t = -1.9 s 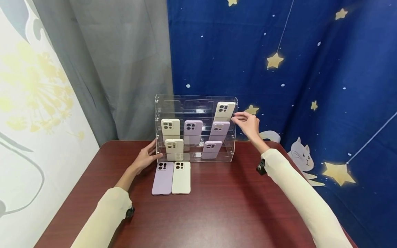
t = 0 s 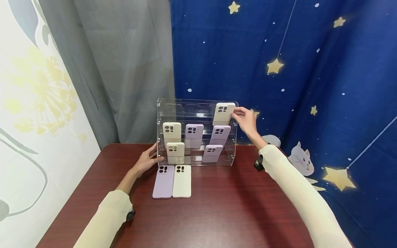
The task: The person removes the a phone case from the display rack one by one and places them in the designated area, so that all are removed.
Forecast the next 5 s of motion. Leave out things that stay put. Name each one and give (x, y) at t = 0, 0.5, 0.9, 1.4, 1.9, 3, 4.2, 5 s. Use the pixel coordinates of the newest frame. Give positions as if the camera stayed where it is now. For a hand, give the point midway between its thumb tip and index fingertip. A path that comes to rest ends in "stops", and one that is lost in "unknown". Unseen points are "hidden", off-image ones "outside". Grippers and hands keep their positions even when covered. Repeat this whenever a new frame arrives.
cream phone case: (223, 114) (223, 110) (219, 110) (214, 112) (213, 121) (209, 137) (204, 160) (203, 172)
right hand: (229, 112) (229, 108) (226, 107) (222, 111) (220, 119) (215, 134) (209, 155) (208, 163)

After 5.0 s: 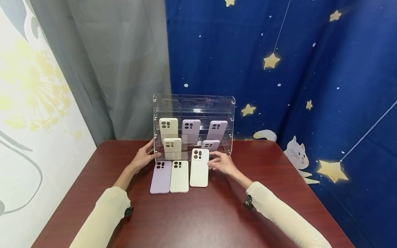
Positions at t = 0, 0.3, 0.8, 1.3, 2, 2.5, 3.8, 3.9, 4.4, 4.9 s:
cream phone case: (200, 167) (198, 171) (197, 174) stops
right hand: (205, 159) (203, 160) (201, 165) (201, 167) (200, 163) (194, 156) (178, 134) (178, 132) (175, 128) (172, 127)

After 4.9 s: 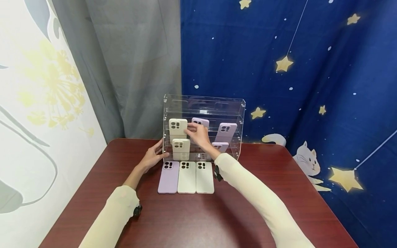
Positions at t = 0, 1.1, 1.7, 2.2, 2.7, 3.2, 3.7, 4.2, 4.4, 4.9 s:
cream phone case: (179, 130) (182, 125) (186, 122) (191, 124) (201, 130) (206, 138) (214, 150) (220, 158) (223, 161) (225, 167)
right hand: (181, 127) (186, 121) (191, 119) (196, 121) (206, 126) (212, 133) (219, 144) (224, 152) (227, 155) (230, 158)

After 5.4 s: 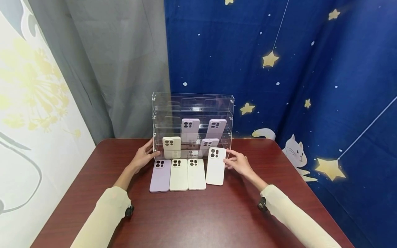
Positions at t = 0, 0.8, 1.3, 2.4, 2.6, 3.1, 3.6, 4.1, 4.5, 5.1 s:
right hand: (221, 156) (216, 162) (216, 164) (215, 146) (214, 141) (205, 130) (199, 127) (194, 124) (194, 124) (192, 121)

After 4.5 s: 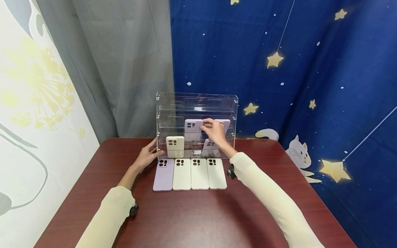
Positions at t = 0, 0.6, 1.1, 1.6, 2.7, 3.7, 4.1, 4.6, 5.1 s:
lavender phone case: (194, 130) (191, 126) (188, 123) (183, 126) (180, 140) (170, 172) (167, 183) (163, 197) (160, 207)
right hand: (197, 123) (195, 121) (193, 119) (189, 121) (186, 131) (175, 157) (171, 167) (167, 178) (165, 189)

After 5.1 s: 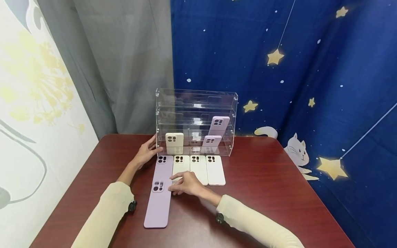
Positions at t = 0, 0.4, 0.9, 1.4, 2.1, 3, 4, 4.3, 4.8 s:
lavender phone case: (159, 203) (158, 206) (158, 211) stops
right hand: (164, 185) (164, 189) (165, 192) (166, 191) (178, 176) (194, 154) (210, 137) (215, 132) (221, 129)

